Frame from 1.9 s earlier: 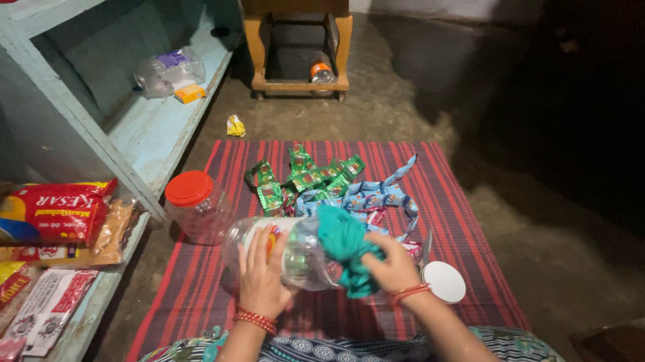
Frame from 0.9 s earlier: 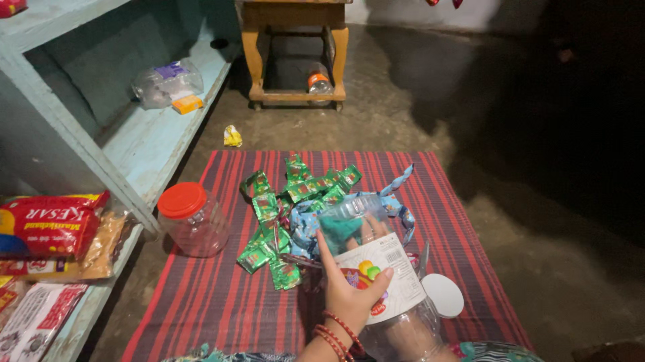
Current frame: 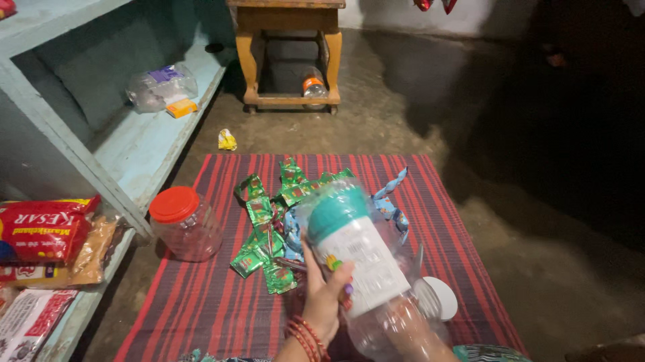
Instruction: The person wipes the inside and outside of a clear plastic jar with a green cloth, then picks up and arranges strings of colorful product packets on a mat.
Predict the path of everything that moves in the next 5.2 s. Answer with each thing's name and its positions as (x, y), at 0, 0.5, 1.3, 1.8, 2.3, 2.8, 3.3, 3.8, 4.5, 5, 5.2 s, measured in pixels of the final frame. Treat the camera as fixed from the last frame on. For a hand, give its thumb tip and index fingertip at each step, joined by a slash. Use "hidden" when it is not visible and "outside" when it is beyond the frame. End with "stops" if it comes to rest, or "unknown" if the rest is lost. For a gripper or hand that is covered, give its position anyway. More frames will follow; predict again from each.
clear plastic jar with label: (365, 266) (324, 242) (305, 239) (241, 268) (196, 263) (161, 264) stops
green cloth: (338, 211) (291, 215) (320, 286) (266, 289) (192, 257) (320, 274) (328, 219) (365, 252) (365, 250) (400, 270) (400, 270)
plain clear plastic jar: (188, 231) (188, 231) (188, 231) (188, 231) (188, 231) (188, 231) (188, 231) (188, 231) (222, 222) (337, 289) (340, 290)
red jar lid: (173, 203) (173, 203) (173, 203) (173, 203) (173, 203) (173, 203) (173, 203) (173, 203) (219, 187) (331, 246) (334, 247)
string of blue packets: (386, 206) (386, 206) (386, 206) (386, 206) (386, 206) (386, 206) (291, 216) (341, 221) (375, 212) stops
left hand: (349, 265)/(306, 237) (327, 241)/(259, 207) (283, 242)/(265, 225) (207, 260)/(237, 252) (221, 283)/(163, 256) (187, 274)/(114, 274) (204, 263)/(175, 247) (245, 222)/(239, 208) (230, 211)/(210, 176) (331, 284)/(341, 225) (338, 280)/(342, 226)
right hand: (351, 279)/(349, 258) (316, 271)/(315, 240) (325, 301)/(316, 271) (282, 306)/(267, 284) (228, 280)/(211, 258) (331, 281)/(333, 257) (348, 231)/(348, 210) (384, 263)/(382, 239) (376, 269)/(379, 242) (355, 298)/(341, 229) (351, 299)/(342, 231)

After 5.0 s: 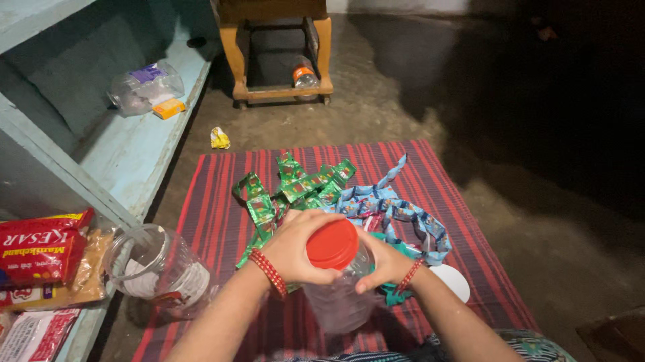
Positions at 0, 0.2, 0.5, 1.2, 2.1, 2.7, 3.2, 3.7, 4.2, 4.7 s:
green cloth: (397, 257) (397, 257) (397, 257) (397, 257) (397, 257) (380, 236) (328, 273) (311, 265) (316, 284) (336, 240)
plain clear plastic jar: (340, 287) (343, 288) (337, 242) (343, 221) (302, 253) (282, 260) (338, 278) (349, 290) (351, 289) (363, 274)
red jar lid: (332, 244) (335, 246) (329, 231) (360, 305) (446, 309) stops
left hand: (333, 280)/(340, 218) (340, 275)/(341, 219) (349, 242)/(312, 200) (369, 325)/(368, 294) (227, 261)/(272, 238) (233, 272)/(244, 253) (280, 268)/(294, 247) (299, 265)/(306, 250) (309, 265)/(311, 238) (334, 249)/(309, 228)
right hand: (358, 292)/(340, 221) (355, 293)/(341, 224) (323, 277)/(361, 208) (318, 259)/(380, 198) (308, 312)/(335, 217) (395, 235)/(396, 215) (343, 267)/(340, 266) (327, 289)/(316, 266) (328, 294)/(325, 275) (323, 269)/(322, 247)

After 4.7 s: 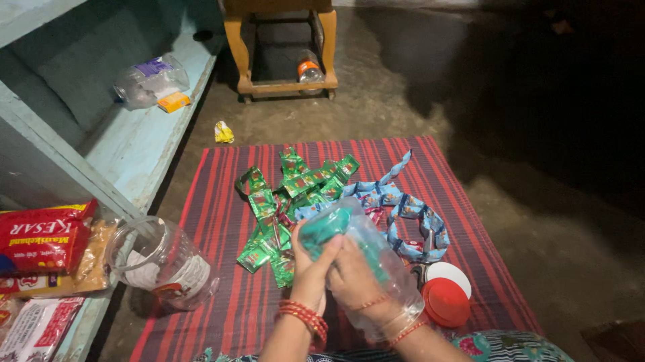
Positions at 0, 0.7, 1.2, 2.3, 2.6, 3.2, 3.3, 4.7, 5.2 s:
green cloth: (335, 233) (316, 237) (340, 246) (327, 221) (312, 257) (329, 214) (336, 217) (360, 272) (371, 244)
plain clear plastic jar: (361, 266) (351, 247) (299, 231) (319, 282) (294, 263) (316, 285) (323, 291) (350, 298) (339, 295)
left hand: (333, 243)/(309, 222) (324, 237)/(311, 225) (265, 231)/(266, 222) (305, 225)/(282, 231) (268, 223)/(248, 228) (281, 237)/(281, 228) (278, 240)/(282, 231) (299, 240)/(292, 262) (304, 233)/(282, 252)
right hand: (322, 262)/(321, 240) (333, 263)/(319, 244) (360, 241)/(341, 241) (324, 263)/(334, 231) (327, 299)/(319, 280) (348, 249)/(338, 228) (347, 235)/(341, 237) (362, 236)/(337, 248) (375, 247)/(352, 246)

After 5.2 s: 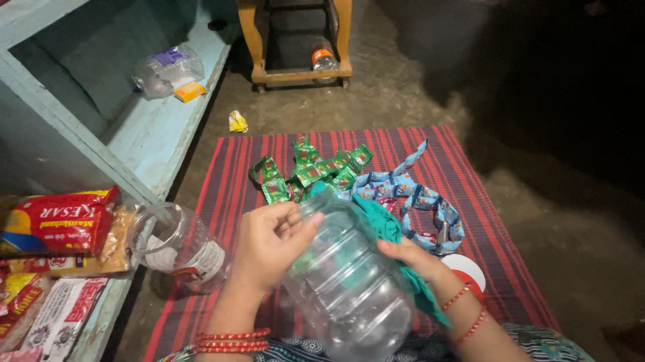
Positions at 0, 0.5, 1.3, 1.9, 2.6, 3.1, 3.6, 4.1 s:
green cloth: (381, 233) (375, 226) (353, 244) (367, 232) (345, 287) (404, 214) (387, 220) (378, 224)
plain clear plastic jar: (348, 282) (320, 240) (292, 212) (301, 277) (265, 248) (273, 221) (205, 194) (198, 201)
left hand: (313, 220)/(292, 238) (247, 202)/(251, 225) (280, 233)/(295, 218) (274, 208)/(274, 212) (303, 222)/(298, 212) (262, 204)/(254, 188) (220, 185)/(216, 173) (230, 180)/(232, 171)
right hand: (385, 237)/(363, 235) (389, 208)/(365, 207) (361, 233)/(340, 233) (382, 222)/(366, 227) (340, 306)/(319, 277) (412, 203)/(401, 192) (385, 213)/(383, 227) (375, 221)/(373, 229)

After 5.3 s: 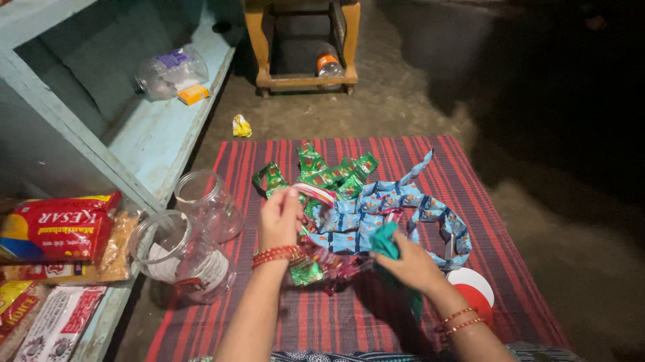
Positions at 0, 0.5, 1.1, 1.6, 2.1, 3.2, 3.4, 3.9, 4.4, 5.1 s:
green cloth: (389, 247) (446, 212) outside (642, 81) (426, 266) (347, 293) (378, 280) (351, 290) (367, 281) (394, 269)
string of pink packets: (321, 198) (381, 207) (443, 152) (413, 168) (370, 281) (328, 319) (343, 306) (332, 315) (342, 301) (356, 296)
left hand: (295, 192)/(301, 195) (347, 228)/(346, 208) (345, 224)/(336, 224) (286, 249)/(284, 244) (387, 305)/(385, 277) (331, 320)/(324, 318) (333, 318)/(327, 317) (333, 315)/(325, 310) (335, 297)/(335, 293) (345, 307)/(344, 310)
right hand: (373, 255)/(383, 237) (416, 220)/(417, 200) (550, 150)/(582, 114) (579, 147)/(595, 111) (409, 271)/(403, 261) (345, 313)/(338, 292) (385, 287)/(377, 270) (348, 306)/(342, 292) (368, 288)/(362, 270) (388, 267)/(384, 254)

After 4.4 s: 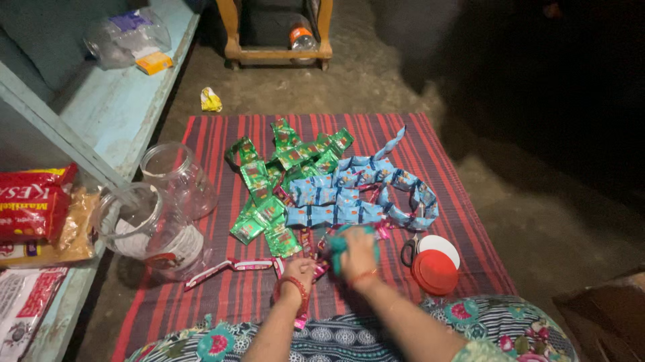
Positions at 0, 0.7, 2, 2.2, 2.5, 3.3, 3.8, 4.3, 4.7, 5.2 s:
green cloth: (346, 246) (371, 236) (349, 242) (384, 232) (329, 262) (322, 253) (390, 229) (344, 244) (378, 222) (329, 255)
string of pink packets: (321, 268) (335, 264) (326, 275) (338, 266) (364, 243) (369, 244) (337, 256) (311, 269) (328, 257) (365, 240)
left hand: (314, 265)/(314, 261) (324, 273)/(323, 276) (321, 286)/(317, 294) (321, 287)/(316, 294) (320, 289)/(319, 296) (305, 277)/(301, 277) (302, 273)/(298, 275) (308, 272)/(302, 281) (305, 278)/(305, 280) (302, 282)/(306, 286)
right hand: (346, 253)/(341, 237) (365, 234)/(362, 222) (350, 258)/(345, 242) (377, 233)/(380, 220) (321, 275)/(315, 265) (315, 268)/(310, 254) (384, 231)/(385, 219) (342, 256)/(337, 242) (370, 230)/(371, 215) (331, 266)/(325, 252)

